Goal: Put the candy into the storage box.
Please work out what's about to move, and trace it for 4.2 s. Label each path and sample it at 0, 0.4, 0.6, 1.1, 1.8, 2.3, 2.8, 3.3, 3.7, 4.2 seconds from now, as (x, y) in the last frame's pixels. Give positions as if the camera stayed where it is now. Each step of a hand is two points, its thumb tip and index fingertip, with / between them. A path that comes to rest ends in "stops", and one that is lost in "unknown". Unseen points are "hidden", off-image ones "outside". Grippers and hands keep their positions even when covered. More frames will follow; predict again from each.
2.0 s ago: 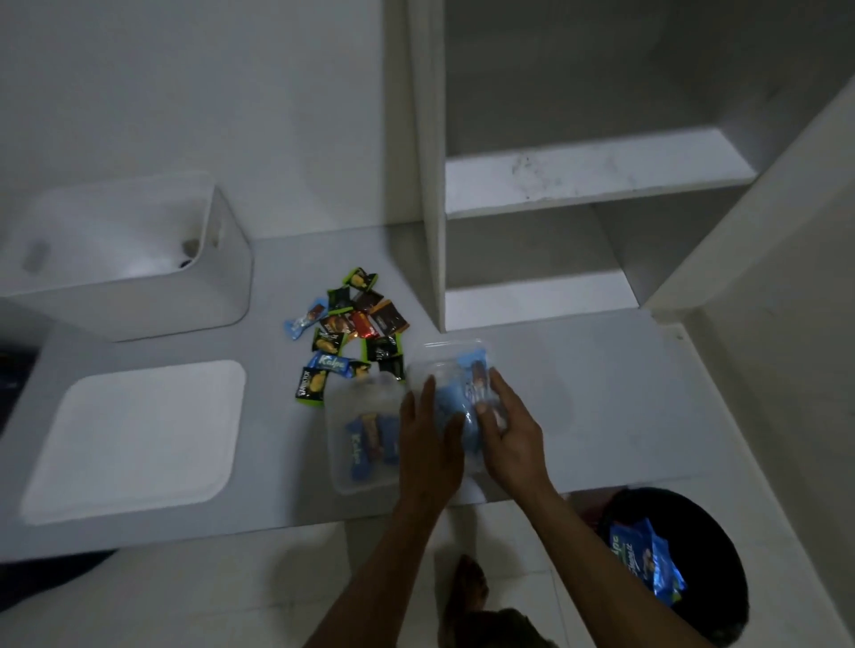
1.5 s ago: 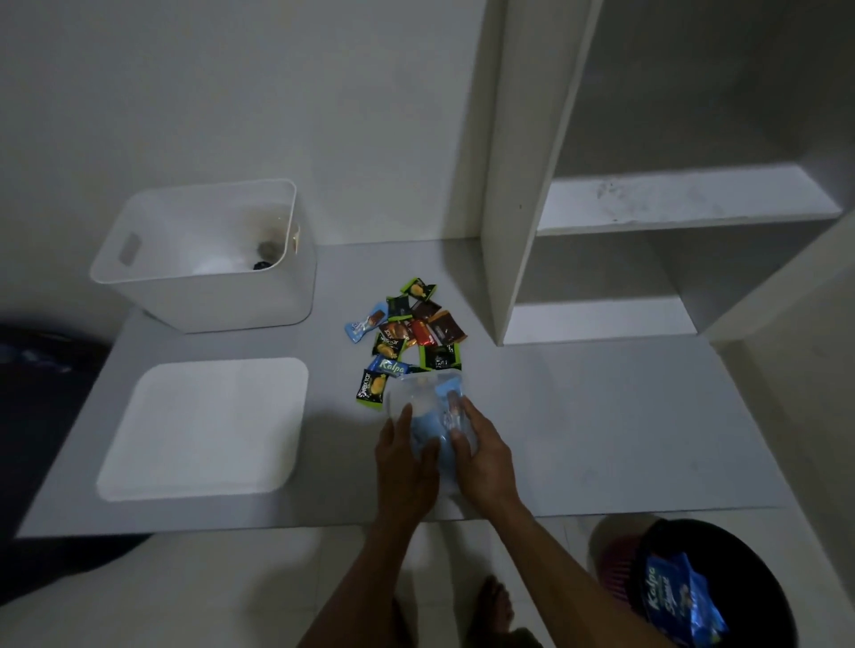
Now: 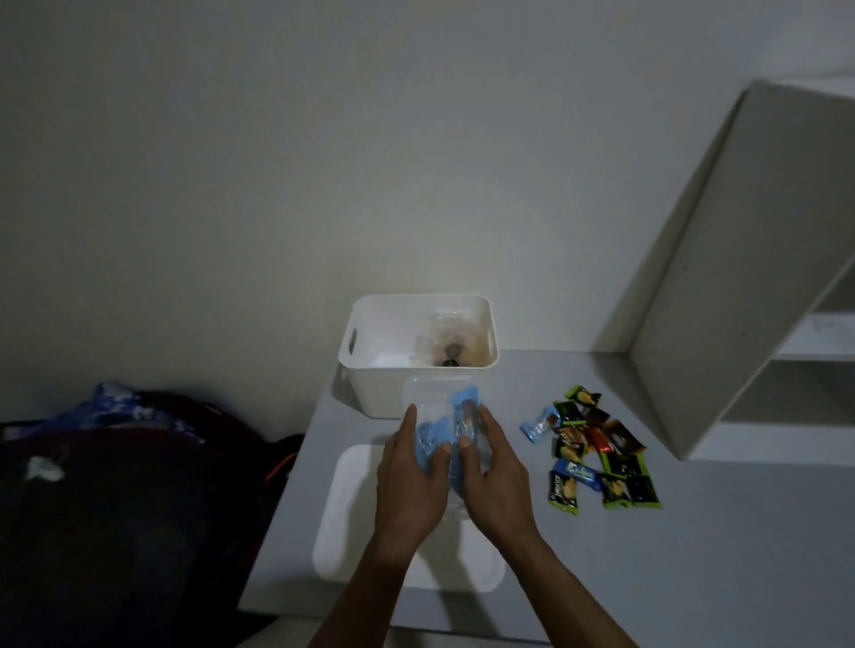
clear plastic container of blue candies: (444, 425) (395, 312) (388, 296) (386, 334) (396, 355) stops
left hand: (447, 437)/(415, 404) (384, 313)/(360, 287) (381, 292)/(361, 272) (382, 323)/(366, 314) (392, 344)/(379, 329) (391, 354)/(377, 333) (388, 342)/(373, 322) (390, 302)/(375, 285) (467, 396)/(461, 384) (580, 476)/(559, 454)
right hand: (464, 435)/(480, 401) (405, 307)/(421, 287) (397, 284)/(411, 271) (393, 318)/(398, 313) (390, 346)/(406, 344) (388, 355)/(405, 336) (384, 341)/(394, 351) (411, 299)/(424, 290) (523, 404)/(522, 402) (637, 473)/(648, 460)

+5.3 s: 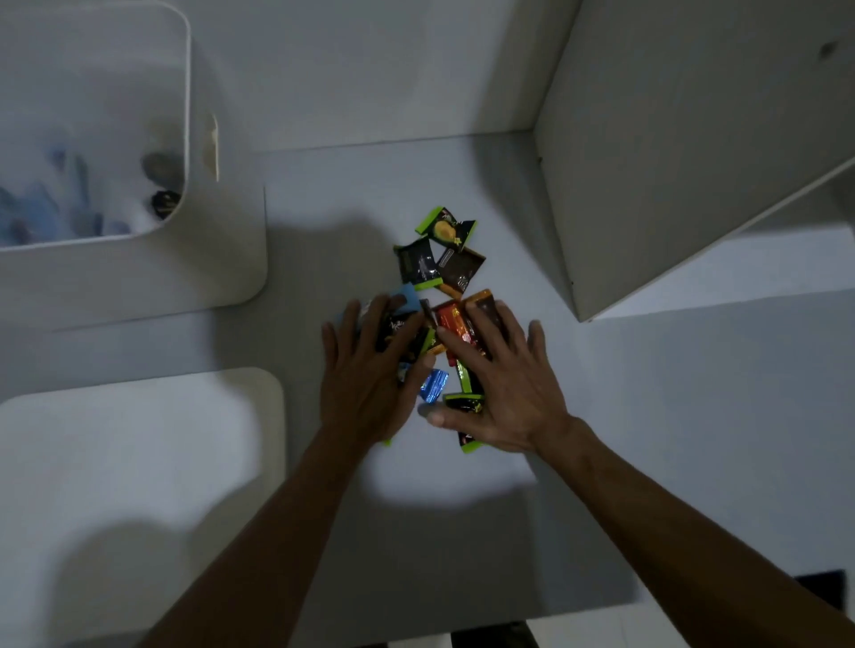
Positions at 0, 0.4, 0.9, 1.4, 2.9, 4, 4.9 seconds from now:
handful of blue and black candy packets: (405, 345) (402, 357) (395, 355) (275, 284) (115, 230) stops
handful of red and black candy packets: (468, 354) (489, 371) (495, 352) (411, 242) (152, 227) stops
black-green and copper candy packets: (418, 263) (418, 263) (418, 263) (418, 263) (418, 263) (382, 245) (385, 282)
black-green and brown candy packets: (452, 246) (452, 246) (452, 246) (452, 246) (452, 246) (436, 239) (440, 264)
left hand: (423, 358)/(411, 317) (427, 373)/(399, 339) (414, 361)/(394, 345) (251, 268)/(219, 258) (281, 197)/(267, 167) (389, 242)/(373, 235) (404, 265)/(375, 284)
right hand: (433, 407)/(446, 324) (461, 393)/(477, 362) (473, 357)/(484, 337) (352, 251)/(363, 207) (436, 168)/(458, 153) (420, 243)/(436, 210) (424, 255)/(442, 252)

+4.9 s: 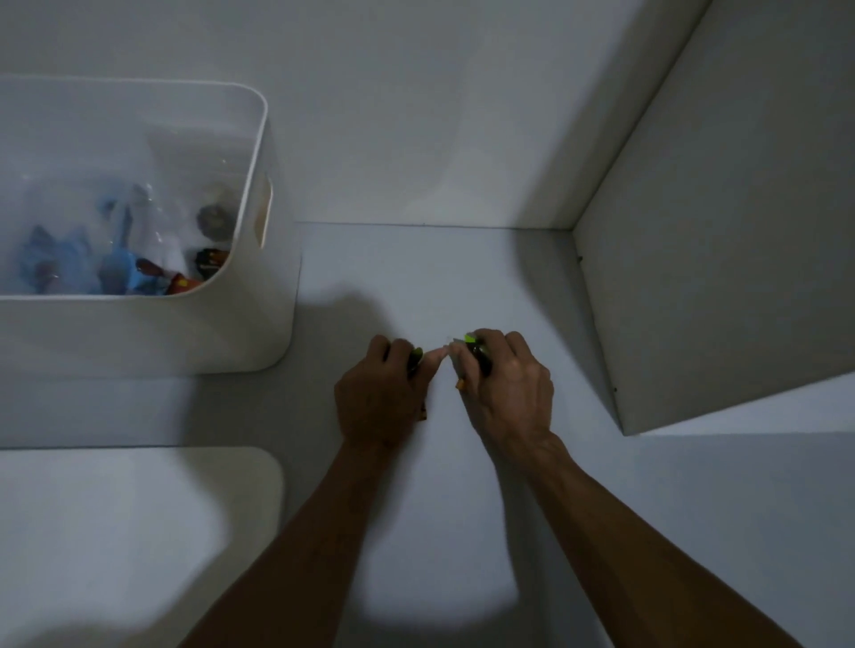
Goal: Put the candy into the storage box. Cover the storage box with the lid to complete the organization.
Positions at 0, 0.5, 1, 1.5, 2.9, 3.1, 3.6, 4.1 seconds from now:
black-green and copper candy packets: (414, 367) (41, 40) outside outside hidden hidden hidden hidden
black-green and brown candy packets: (474, 354) (346, 113) (57, 185) outside hidden hidden hidden hidden
white storage box lid: (127, 550) (127, 550) (127, 550) (127, 550) (83, 607) (58, 625) outside outside
left hand: (438, 352)/(404, 368) outside/(87, 50) outside outside outside outside unknown
right hand: (460, 344)/(478, 342) (267, 33)/(334, 65) outside/(67, 49) outside outside/(247, 606) outside/(218, 638) unknown

